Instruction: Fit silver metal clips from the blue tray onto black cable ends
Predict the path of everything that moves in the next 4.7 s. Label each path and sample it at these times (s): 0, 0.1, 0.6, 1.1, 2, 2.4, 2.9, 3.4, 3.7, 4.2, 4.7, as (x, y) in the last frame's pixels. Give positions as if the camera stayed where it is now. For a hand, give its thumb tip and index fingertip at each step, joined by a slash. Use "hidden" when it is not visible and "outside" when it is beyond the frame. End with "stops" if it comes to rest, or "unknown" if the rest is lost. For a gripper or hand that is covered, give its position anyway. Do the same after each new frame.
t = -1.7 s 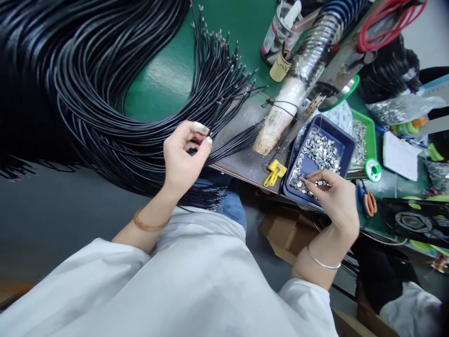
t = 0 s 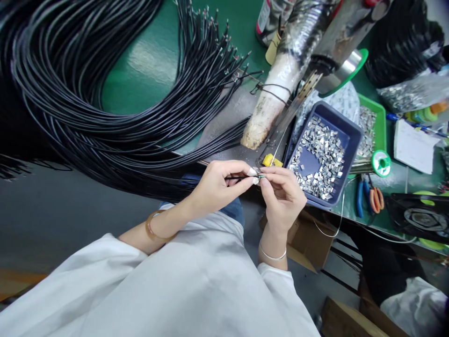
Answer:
black cable: (234, 179) (233, 179) (233, 181) (250, 184) (232, 168) (235, 164) (236, 162) (236, 165) stops
silver metal clip: (261, 175) (260, 176) (258, 178) (262, 182) (257, 167) (259, 163) stops
thin silver solder wire: (335, 235) (334, 235) (333, 236) (332, 235) (332, 230) (332, 229) stops
left hand: (257, 180)/(255, 184) (256, 180)/(256, 184) (254, 182)/(252, 189) (254, 182)/(259, 188) (255, 171)/(253, 174) (257, 166)/(257, 169) (257, 164)/(257, 167) (258, 166)/(256, 170) (254, 167)/(259, 170) (257, 166)/(256, 170) (256, 166)/(251, 173)
right hand: (262, 178)/(261, 177) (262, 180)/(261, 177) (261, 182)/(258, 179) (261, 182)/(260, 183) (262, 175)/(264, 178) (261, 172)/(261, 175) (259, 169)/(261, 173) (258, 172)/(260, 175) (260, 171)/(260, 172) stops

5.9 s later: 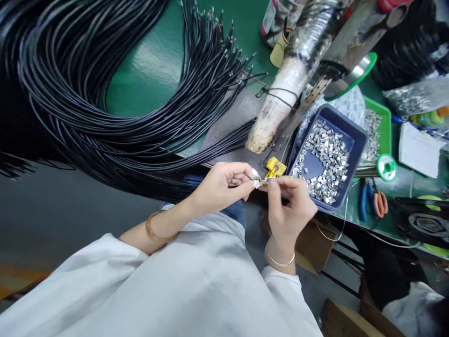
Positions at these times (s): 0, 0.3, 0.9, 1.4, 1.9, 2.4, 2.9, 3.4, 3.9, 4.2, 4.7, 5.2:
black cable: (237, 183) (235, 174) (237, 169) (238, 171) (231, 194) hidden hidden hidden hidden hidden hidden hidden
black cable: hidden hidden hidden hidden hidden (204, 134) (224, 187) (224, 176) (230, 176) (235, 178) (240, 183) (240, 181)
silver metal clip: (264, 183) (265, 171) (266, 168) (265, 169) (254, 203) hidden hidden hidden hidden hidden hidden hidden
silver metal clip: hidden hidden hidden hidden hidden (316, 178) (319, 172) (332, 173) (322, 170) (279, 184) (265, 174) (262, 176)
thin silver solder wire: (338, 240) (338, 235) (338, 231) (341, 235) (343, 234) (344, 233) (344, 234) (343, 235) (343, 236) (347, 244) (344, 244) (341, 241)
left hand: (261, 186)/(256, 187) (260, 174)/(260, 177) (264, 170)/(265, 171) (265, 172)/(264, 173) (248, 196)/(248, 200) (216, 130)/(218, 134) (248, 209)/(246, 193) (254, 180)/(247, 179) (258, 181)/(253, 181) (261, 182)/(257, 182) (261, 182)/(258, 190) (269, 191)/(253, 196)
right hand: (273, 181)/(273, 182) (289, 186)/(299, 182) (263, 174)/(265, 177) (265, 175)/(267, 181) (340, 207)/(332, 188) (306, 172)/(308, 179) (314, 167)/(313, 171) (323, 168)/(323, 171) (330, 165)/(333, 170) (286, 186)/(293, 193) (265, 182)/(264, 182) (265, 184)/(265, 180)

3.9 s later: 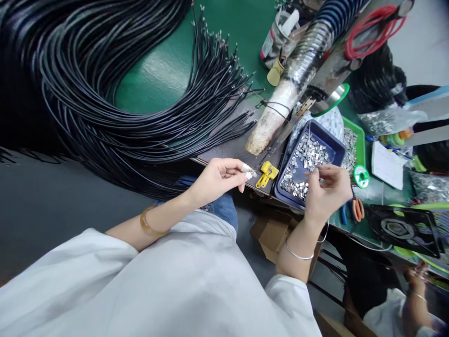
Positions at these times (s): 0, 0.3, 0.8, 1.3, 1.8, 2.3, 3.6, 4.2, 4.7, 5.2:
black cable: (230, 174) (235, 176) (238, 181) (239, 179) (237, 178) (237, 175) (240, 166) stops
silver metal clip: (309, 174) (273, 183) (261, 174) (258, 176) (260, 176) (274, 174) (262, 166) stops
thin silver solder wire: (326, 232) (328, 231) (326, 232) (324, 230) (322, 230) (321, 228) (322, 224) (322, 225) (323, 221) (322, 225)
left hand: (255, 179)/(250, 179) (257, 180)/(254, 180) (257, 180)/(254, 188) (265, 188)/(250, 192) (265, 191)/(248, 187) (258, 182)/(255, 182) (258, 167)/(255, 171) (256, 171)/(256, 174) stops
right hand: (316, 170)/(318, 174) (279, 185)/(284, 191) (261, 181)/(260, 180) (261, 183)/(261, 178) (260, 185)/(260, 181) (271, 183)/(272, 179) (259, 176)/(260, 176) (260, 177)/(261, 177) (257, 178)/(260, 179) (261, 177)/(263, 178)

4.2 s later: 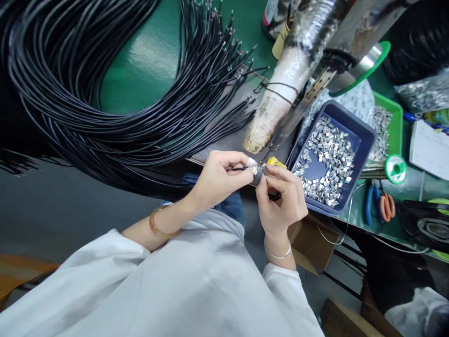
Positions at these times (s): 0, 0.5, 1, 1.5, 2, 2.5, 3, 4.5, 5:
black cable: (237, 168) (237, 167) (236, 171) (235, 168) (236, 170) (235, 183) (236, 182) (237, 169) (235, 172)
silver metal clip: (262, 167) (262, 168) (263, 169) (262, 167) (263, 169) (261, 176) (260, 178) (261, 168) (259, 170)
left hand: (257, 172)/(256, 176) (256, 171)/(255, 174) (258, 173)/(254, 177) (258, 172)/(256, 173) (259, 175)/(256, 178) (252, 179)/(259, 182) (251, 181)/(250, 187) (253, 168)/(253, 175) (251, 170)/(253, 178)

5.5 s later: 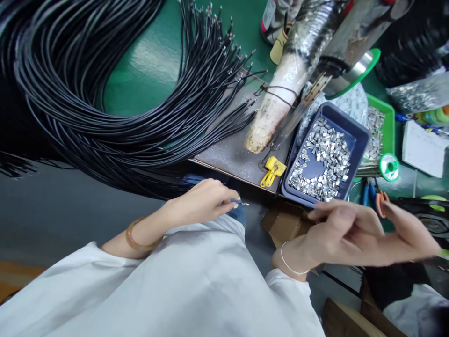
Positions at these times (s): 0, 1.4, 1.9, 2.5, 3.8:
black cable: hidden (182, 173) (235, 180) (237, 184) (235, 189)
silver metal clip: hidden (318, 170) (277, 175) (261, 179) (263, 178)
thin silver solder wire: hidden (344, 229) (345, 245) (341, 244) (338, 246)
left hand: (235, 203)/(236, 206) (208, 163)/(206, 160) (263, 185)/(257, 190) (262, 190)/(259, 192) (266, 193)/(251, 201)
right hand: (329, 202)/(379, 199) (318, 169)/(318, 174) (280, 182)/(279, 184) (263, 184)/(262, 184) (262, 192)/(261, 191)

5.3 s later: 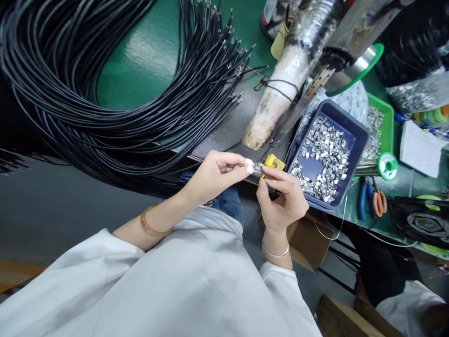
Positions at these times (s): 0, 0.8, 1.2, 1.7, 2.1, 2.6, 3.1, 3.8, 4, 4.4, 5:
silver metal clip: (258, 168) (263, 160) (263, 162) (261, 163) (262, 161) (261, 162) (261, 163) (259, 164) (258, 165) (261, 162) (261, 168)
left hand: (255, 173)/(253, 176) (256, 164)/(258, 171) (256, 167)/(257, 169) (255, 169)/(254, 172) (256, 165)/(262, 167) (254, 167)/(261, 169) (254, 167)/(262, 168) (257, 165)/(252, 176) (260, 166)/(250, 175) (257, 163)/(258, 171) (254, 170)/(259, 177)
right hand: (259, 181)/(262, 182) (262, 173)/(263, 173) (262, 170)/(263, 170) (259, 174)/(262, 176) (261, 173)/(263, 175) (261, 174)/(263, 176) (262, 174)/(263, 176) (260, 173)/(261, 174) (261, 172)/(260, 174) (261, 169)/(262, 170) (264, 172)/(266, 171)

